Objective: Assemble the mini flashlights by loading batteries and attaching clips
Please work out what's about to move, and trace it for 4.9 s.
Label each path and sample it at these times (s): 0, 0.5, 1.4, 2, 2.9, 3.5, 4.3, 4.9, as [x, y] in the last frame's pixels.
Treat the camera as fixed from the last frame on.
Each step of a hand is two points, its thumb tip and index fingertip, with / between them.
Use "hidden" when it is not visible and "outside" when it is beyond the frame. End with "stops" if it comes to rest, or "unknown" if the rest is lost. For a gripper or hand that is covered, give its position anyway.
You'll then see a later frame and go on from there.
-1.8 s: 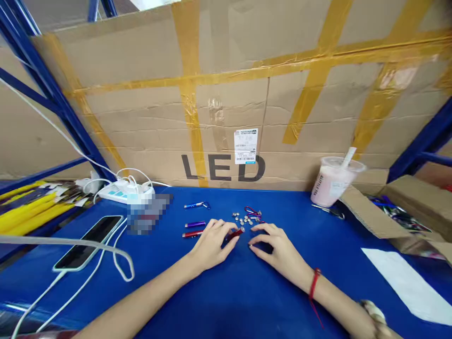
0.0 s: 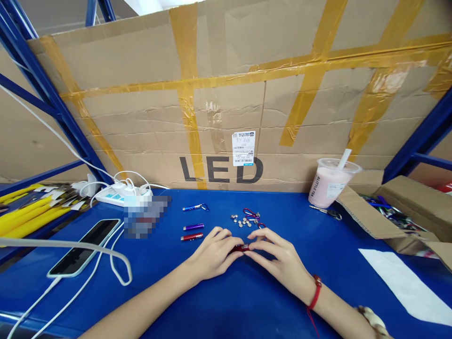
red mini flashlight body: [241, 248] [242, 250] [233, 234] [230, 238] [238, 241] [240, 244] stops
left hand: [242, 251]/[243, 245] [243, 254]/[244, 249] [233, 236]/[236, 232] [233, 240]/[235, 236] [239, 244]/[243, 237] [242, 246]/[245, 239] stops
right hand: [250, 251]/[247, 250] [251, 249]/[248, 251] [252, 239]/[248, 219] [253, 243]/[245, 231] [253, 243]/[249, 243] [254, 241]/[251, 241] [259, 242]/[253, 238] [259, 243]/[249, 241]

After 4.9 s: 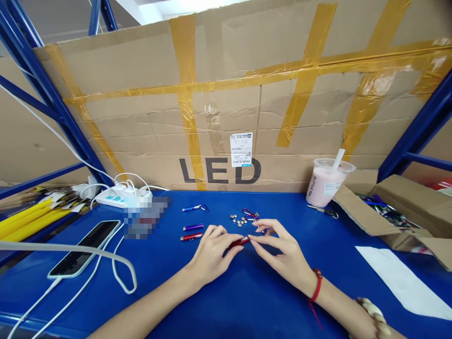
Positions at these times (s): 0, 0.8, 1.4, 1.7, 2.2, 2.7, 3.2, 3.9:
red mini flashlight body: [241, 242] [242, 247] [233, 239] [229, 235] [231, 240] [224, 231] [228, 235] [238, 246]
left hand: [243, 245]/[244, 238] [243, 251]/[246, 243] [236, 241]/[238, 235] [230, 236]/[231, 233] [233, 241]/[234, 238] [227, 230]/[228, 226] [230, 235]/[231, 233] [239, 248]/[242, 244]
right hand: [256, 241]/[247, 238] [255, 248]/[250, 246] [250, 244]/[243, 227] [244, 258]/[239, 230] [240, 259]/[235, 231] [237, 264]/[230, 233] [238, 264]/[228, 236] [247, 246]/[236, 240]

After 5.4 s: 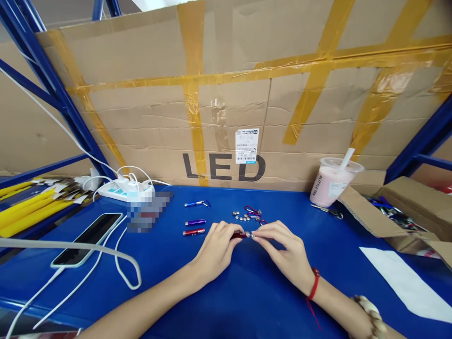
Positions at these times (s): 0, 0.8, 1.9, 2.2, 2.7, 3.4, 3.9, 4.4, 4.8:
red mini flashlight body: [239, 235] [236, 233] [236, 230] [237, 234] [240, 238] [237, 238] [227, 228] stops
left hand: [238, 236]/[243, 235] [237, 235]/[240, 231] [236, 233]/[239, 230] [238, 236]/[239, 234] [240, 240]/[242, 237] [239, 241]/[243, 238] [229, 229]/[231, 226] [231, 232]/[234, 229] [229, 228]/[233, 225]
right hand: [257, 237]/[253, 237] [262, 225]/[258, 218] [252, 243]/[244, 227] [252, 241]/[242, 232] [254, 242]/[240, 238] [251, 247]/[242, 247] [251, 250]/[246, 244] [254, 245]/[247, 243] [254, 242]/[247, 241]

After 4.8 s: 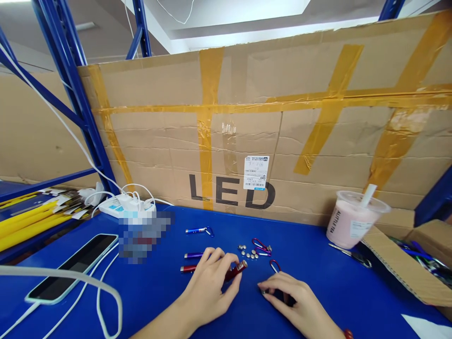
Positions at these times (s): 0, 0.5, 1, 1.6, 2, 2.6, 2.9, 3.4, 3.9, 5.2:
red mini flashlight body: [236, 270] [237, 271] [236, 270] [240, 278] [251, 289] [256, 294] [253, 286] [255, 290] [257, 293] [253, 284]
silver flashlight end cap: [265, 291] [266, 291] [266, 288] [268, 286] [271, 284] [269, 292] [267, 286] [269, 290] [270, 290] [273, 280]
left hand: [237, 271]/[241, 267] [237, 273]/[242, 269] [235, 271]/[240, 267] [241, 280]/[246, 275] [249, 296]/[255, 290] [252, 300]/[260, 293] [250, 290]/[256, 285] [253, 293]/[257, 287] [253, 296]/[260, 290] [252, 288]/[256, 283]
right hand: [265, 291]/[256, 288] [266, 292]/[256, 291] [267, 290]/[260, 284] [265, 288]/[266, 288] [265, 287]/[271, 289] [274, 294]/[258, 280] [272, 293]/[262, 281] [273, 292]/[264, 286] [273, 288]/[267, 292] [277, 283]/[267, 276]

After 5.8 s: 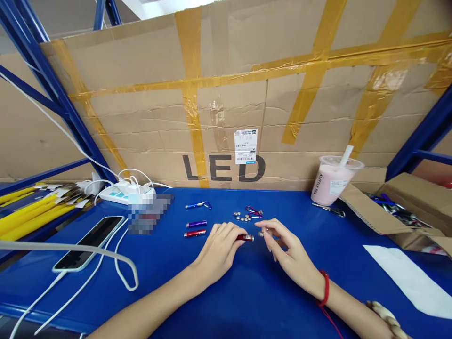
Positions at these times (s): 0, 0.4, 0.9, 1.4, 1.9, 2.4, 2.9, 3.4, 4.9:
red mini flashlight body: [244, 237] [247, 240] [249, 248] [252, 249] [252, 249] [249, 246] [247, 242] [249, 248] [246, 247]
silver flashlight end cap: [261, 234] [257, 242] [258, 248] [259, 248] [258, 249] [253, 246] [252, 242] [253, 248] [253, 247]
left hand: [243, 239]/[248, 237] [242, 239]/[248, 239] [243, 250]/[252, 249] [248, 253]/[258, 242] [248, 252]/[261, 244] [244, 246]/[252, 246] [242, 242]/[251, 240] [245, 248]/[252, 249] [246, 247]/[250, 251]
right hand: [264, 232]/[254, 225] [256, 238]/[250, 229] [255, 246]/[256, 246] [255, 247]/[261, 252] [253, 248]/[260, 254] [253, 243]/[258, 250] [254, 246]/[253, 242] [254, 249]/[255, 251] [253, 245]/[256, 249]

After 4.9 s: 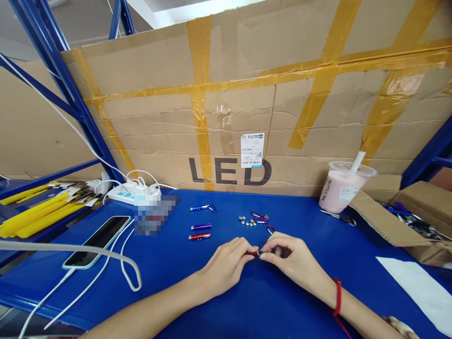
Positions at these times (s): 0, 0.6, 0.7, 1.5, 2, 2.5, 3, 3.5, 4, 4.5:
red mini flashlight body: [252, 253] [256, 261] [256, 262] [256, 255] [247, 246] [251, 249] [252, 251] [245, 244] [241, 244] [239, 243]
silver flashlight end cap: [258, 253] [262, 261] [262, 262] [262, 254] [253, 246] [256, 249] [258, 250] [252, 242] [245, 239] [242, 238]
red carabiner clip: [270, 230] [270, 230] [270, 230] [270, 230] [270, 230] [270, 230] [270, 230] [270, 230] [268, 237] [255, 255]
left hand: [252, 253]/[256, 258] [254, 261]/[257, 268] [254, 261]/[257, 269] [254, 258]/[267, 250] [247, 247]/[256, 246] [248, 250]/[258, 248] [252, 254]/[262, 239] [250, 247]/[254, 247] [248, 243]/[242, 254] [249, 245]/[240, 251]
right hand: [259, 252]/[262, 255] [260, 259]/[264, 266] [261, 258]/[265, 272] [258, 254]/[267, 275] [261, 253]/[257, 247] [263, 252]/[256, 247] [264, 250]/[260, 249] [267, 240]/[265, 234] [272, 242]/[269, 244] [261, 257]/[257, 261]

